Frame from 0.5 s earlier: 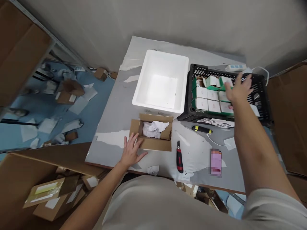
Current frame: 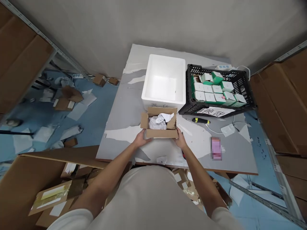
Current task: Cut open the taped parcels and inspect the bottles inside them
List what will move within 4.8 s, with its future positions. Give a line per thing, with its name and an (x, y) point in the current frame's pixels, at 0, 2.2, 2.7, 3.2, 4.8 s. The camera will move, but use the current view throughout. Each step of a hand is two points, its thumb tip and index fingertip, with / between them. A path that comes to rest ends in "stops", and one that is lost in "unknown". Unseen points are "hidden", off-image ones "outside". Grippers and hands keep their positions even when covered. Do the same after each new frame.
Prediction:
open cardboard box with crumpled paper: (160, 123) hidden hidden hidden (201, 205)
small white paper scrap: (162, 160) (162, 160) (164, 158) (179, 151) hidden
left hand: (151, 139)/(149, 129) (200, 205)/(210, 190) (165, 162)/(168, 158) (186, 158)/(186, 153) (204, 183)/(198, 178)
right hand: (172, 137)/(174, 127) outside (173, 172)/(179, 163) unknown

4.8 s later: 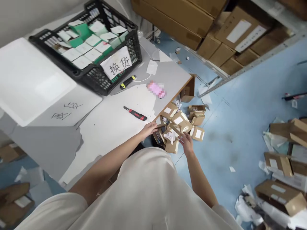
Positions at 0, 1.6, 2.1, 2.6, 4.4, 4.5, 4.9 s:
flat taped parcel with yellowish label: hidden outside outside outside (141, 212) stops
left hand: (158, 123)/(158, 124) outside outside outside unknown

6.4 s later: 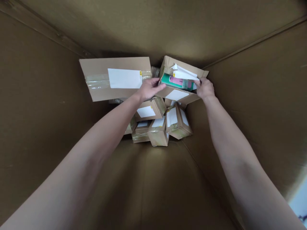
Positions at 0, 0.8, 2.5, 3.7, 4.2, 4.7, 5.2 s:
torn parcel with green contents: (182, 80) (184, 80) hidden outside outside stops
taped parcel with white label: (178, 122) (178, 122) (178, 122) (178, 122) (177, 121) (174, 122) (158, 133)
right hand: (193, 80)/(195, 82) (200, 90)/(206, 81) unknown

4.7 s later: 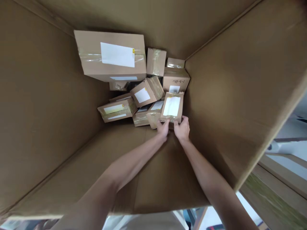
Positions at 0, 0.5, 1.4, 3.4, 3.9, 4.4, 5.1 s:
taped parcel with white label: (172, 107) (156, 117) hidden (266, 209) stops
slim taped parcel with white label: (156, 113) (156, 113) (156, 113) (156, 113) (157, 114) (160, 117) outside
left hand: (169, 117)/(164, 117) (146, 127)/(141, 117) unknown

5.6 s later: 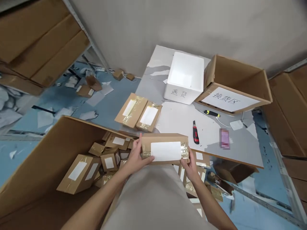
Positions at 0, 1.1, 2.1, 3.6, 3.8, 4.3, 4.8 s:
slim taped parcel with white label: (165, 149) (183, 127) (183, 126) (184, 128) (184, 127) (182, 127) (185, 122)
left hand: (153, 158)/(145, 137) (172, 133)/(169, 129) (171, 136)/(167, 128) (169, 126)/(168, 127) (169, 126)/(168, 126) (169, 135)/(169, 133) (173, 125)/(170, 121)
right hand: (181, 159)/(186, 144) (189, 139)/(190, 133) (189, 140)/(191, 133) (195, 135)/(194, 132) (194, 132)/(192, 131) (190, 142)/(190, 136) (196, 131)/(195, 127)

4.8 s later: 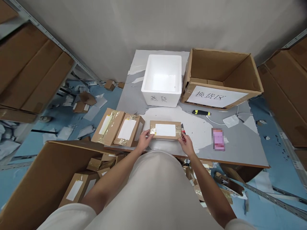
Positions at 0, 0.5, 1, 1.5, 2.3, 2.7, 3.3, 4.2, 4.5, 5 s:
red and black utility knife: (183, 131) (184, 133) (158, 132) (152, 130) (150, 126) (156, 127) (194, 133) (188, 138) (189, 141) (190, 142)
left hand: (153, 135)/(152, 131) (151, 137)/(148, 130) (157, 141)/(162, 137) (156, 141)/(162, 137) (156, 141)/(162, 137) (155, 141)/(162, 137) (160, 143)/(162, 135) (164, 142)/(161, 124) (164, 141)/(161, 124) (168, 138)/(159, 121)
right hand: (180, 138)/(181, 132) (184, 137)/(188, 131) (171, 134)/(161, 131) (170, 132)/(158, 130) (171, 131)/(158, 129) (177, 132)/(165, 130) (202, 142)/(198, 133) (192, 144)/(191, 136) (194, 151)/(192, 142) (196, 149)/(198, 143)

